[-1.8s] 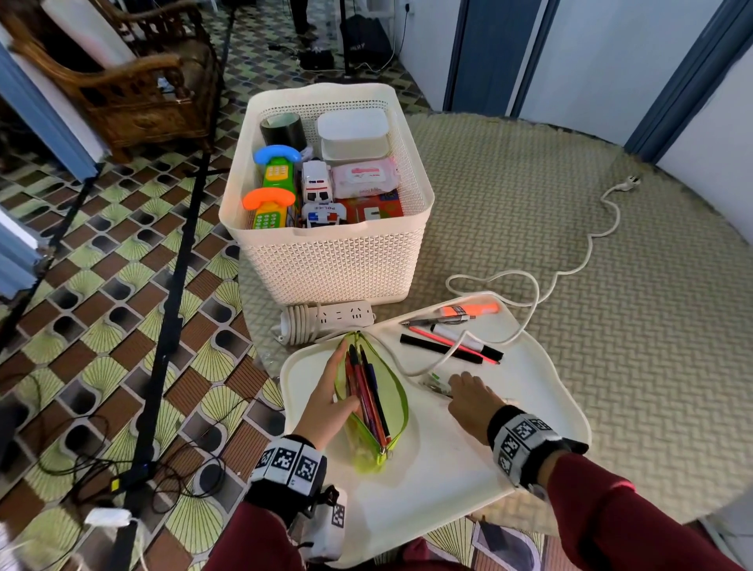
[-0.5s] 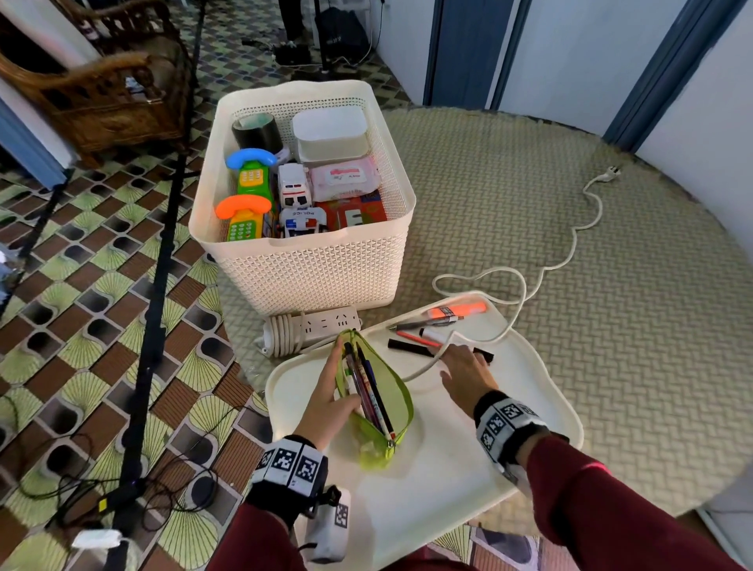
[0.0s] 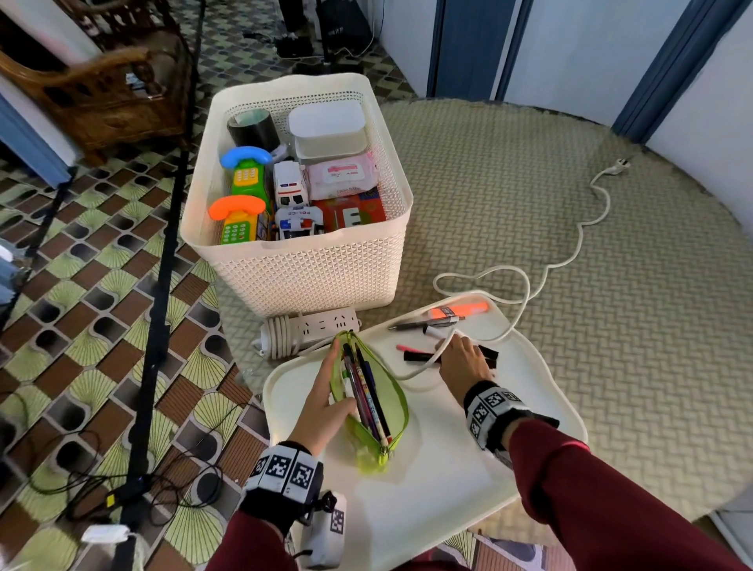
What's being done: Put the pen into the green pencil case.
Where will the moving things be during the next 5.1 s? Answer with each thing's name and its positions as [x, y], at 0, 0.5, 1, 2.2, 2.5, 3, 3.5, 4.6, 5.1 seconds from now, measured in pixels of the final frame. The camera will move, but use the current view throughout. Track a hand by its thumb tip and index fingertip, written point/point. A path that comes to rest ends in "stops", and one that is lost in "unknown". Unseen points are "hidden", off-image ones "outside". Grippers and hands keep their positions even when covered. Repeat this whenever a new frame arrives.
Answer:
green pencil case: [372, 400] [373, 398] [378, 397] [373, 394] [371, 393] [372, 398] [362, 409] [322, 392] [306, 404]
bunch of black and white markers with red pencil: [431, 352] [440, 352] [436, 363] [365, 387] [365, 387] [365, 387] [365, 387] hidden hidden
orange highlighter and gray pen: [445, 314] [445, 314] [445, 314] [437, 316] [430, 334] [385, 339] [382, 411] hidden hidden
left hand: [350, 407]/[340, 339] [350, 407]/[345, 336] [357, 405]/[355, 337] [351, 402]/[346, 331] [346, 402]/[345, 333] [343, 412]/[343, 340] [343, 416]/[339, 354] [309, 436]/[296, 441] [262, 392]/[260, 397]
right hand: [448, 357]/[442, 344] [464, 359]/[456, 346] [429, 366]/[441, 371] [440, 334]/[443, 311] [445, 335]/[444, 333] [377, 337]/[377, 330] [369, 408]/[373, 373] [332, 403]/[320, 397] [315, 382]/[322, 363]

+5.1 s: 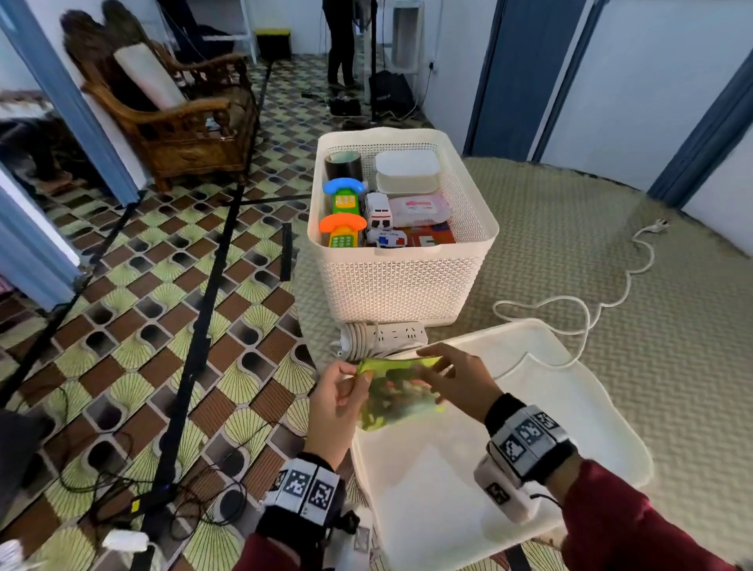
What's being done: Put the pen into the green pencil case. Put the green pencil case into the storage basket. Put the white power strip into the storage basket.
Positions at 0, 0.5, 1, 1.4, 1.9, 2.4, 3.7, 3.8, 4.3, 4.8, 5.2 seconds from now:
green pencil case: [398, 391] [409, 346] [390, 220] [410, 153] [437, 106] [449, 162] [450, 231] stops
left hand: [372, 370]/[366, 376] [355, 313]/[366, 303] [341, 186]/[351, 171] [353, 86]/[379, 95] [412, 62]/[421, 68] [444, 132]/[447, 132] [461, 154]/[466, 155] [458, 142]/[464, 147] [421, 241]/[427, 249] [376, 357]/[390, 322] [369, 383]/[368, 351]
right hand: [411, 370]/[413, 357] [412, 341]/[427, 335] [406, 211]/[433, 210] [421, 164]/[436, 145] [442, 99]/[459, 94] [463, 162]/[481, 170] [495, 174]/[498, 178] [497, 171]/[500, 173] [477, 303]/[463, 295] [404, 375]/[408, 367] [393, 424]/[419, 390]

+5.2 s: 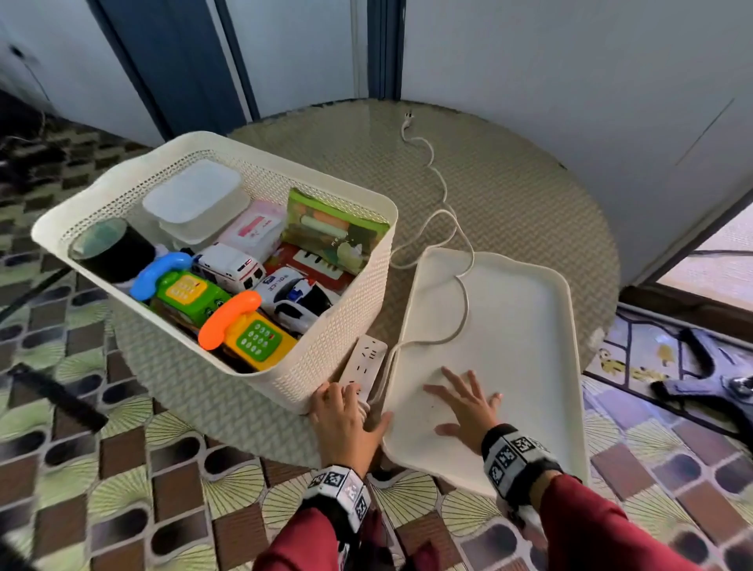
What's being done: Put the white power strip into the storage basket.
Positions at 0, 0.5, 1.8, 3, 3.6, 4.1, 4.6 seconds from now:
white power strip: [360, 377] [362, 380] [606, 235] [521, 7] [592, 119] [622, 140] [625, 149]
left hand: [395, 424]/[362, 401] [387, 415]/[355, 389] [536, 246]/[543, 132] [484, 154]/[456, 41] [543, 202]/[528, 102] [548, 236]/[547, 106] [542, 216]/[536, 121]
right hand: [438, 428]/[424, 382] [449, 427]/[436, 381] [627, 199]/[624, 193] [604, 177]/[575, 175] [642, 66]/[638, 61] [632, 126]/[607, 150] [626, 192]/[640, 150]

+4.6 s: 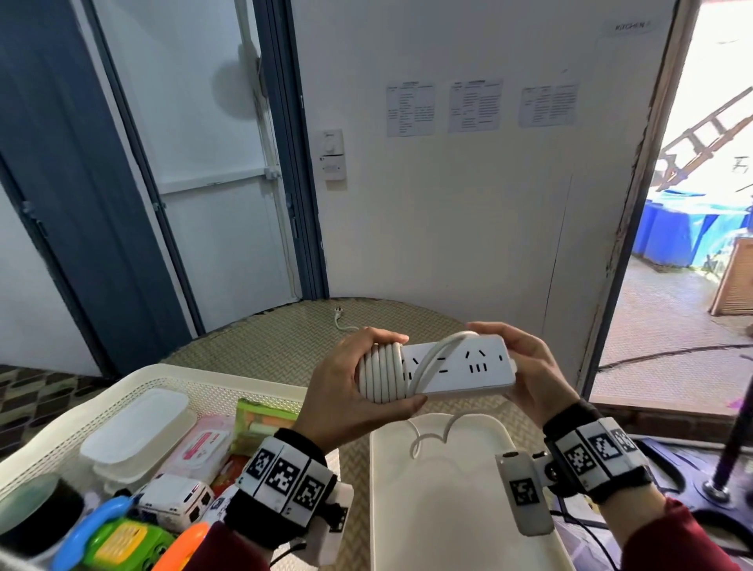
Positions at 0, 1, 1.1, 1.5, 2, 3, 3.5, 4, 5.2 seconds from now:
white power strip: [435, 367] [397, 370] [399, 367] [409, 378] [402, 351] [381, 380] [388, 376] [405, 398] [374, 361]
left hand: [424, 399]/[403, 339] [416, 408]/[391, 342] [420, 403]/[390, 343] [424, 407]/[398, 349] [385, 358]/[372, 313] [380, 379]/[374, 340] [396, 418]/[362, 355] [404, 443]/[388, 370] [403, 405]/[363, 345]
right hand: [476, 366]/[471, 342] [404, 343]/[409, 340] [404, 338]/[415, 331] [419, 326]/[420, 348] [404, 385]/[398, 374] [394, 351]/[400, 351] [402, 371]/[413, 337] [445, 352]/[446, 341] [389, 359]/[379, 359]

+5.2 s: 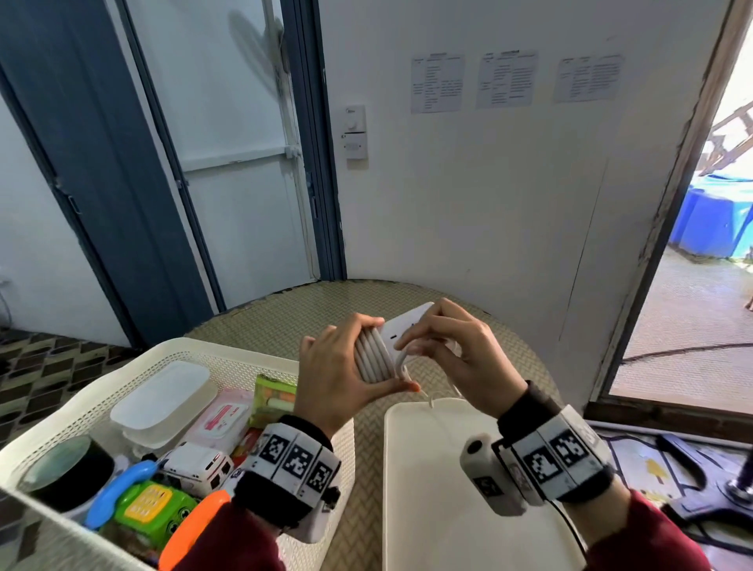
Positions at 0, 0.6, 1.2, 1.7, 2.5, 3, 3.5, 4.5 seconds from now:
white power strip: [394, 344] [412, 363] [412, 369] [359, 323] [380, 363] [374, 373] [394, 339] [370, 348]
left hand: [422, 389]/[383, 327] [431, 393]/[403, 337] [420, 401]/[404, 337] [374, 357]/[342, 315] [400, 392]/[368, 341] [387, 400]/[358, 358] [401, 367]/[378, 321] [389, 374]/[351, 328]
right hand: [410, 342]/[399, 341] [414, 329]/[422, 337] [442, 341]/[445, 335] [425, 390]/[412, 378] [387, 340]/[384, 338] [439, 346]/[431, 324] [406, 366]/[407, 385] [376, 337]/[388, 307]

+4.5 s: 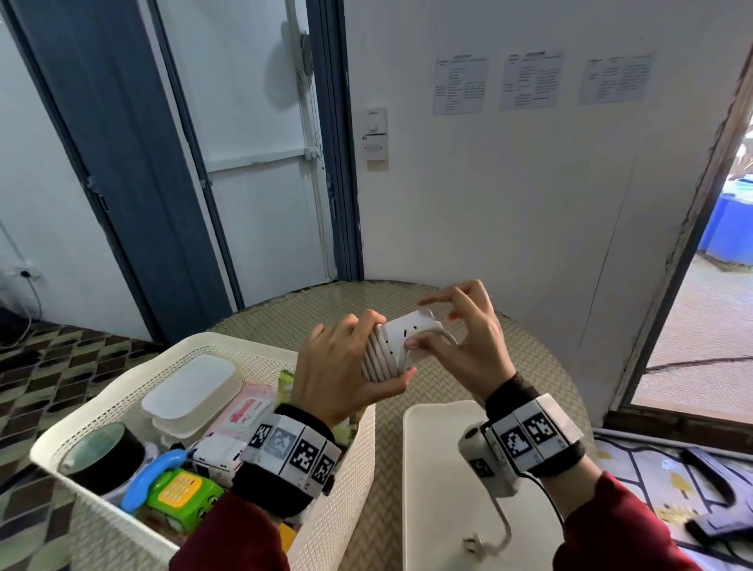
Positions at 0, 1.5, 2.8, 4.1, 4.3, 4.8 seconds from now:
white power strip: [399, 345] [393, 326] [420, 365] [414, 377] [432, 393] [417, 403]
left hand: [419, 371]/[380, 325] [415, 346]/[385, 310] [443, 387]/[408, 345] [449, 410]/[409, 347] [464, 427]/[416, 362] [444, 438]/[416, 360]
right hand: [406, 334]/[417, 305] [478, 394]/[462, 389] [472, 349]/[462, 328] [450, 331]/[442, 327] [428, 351]/[430, 340] [428, 352]/[444, 359]

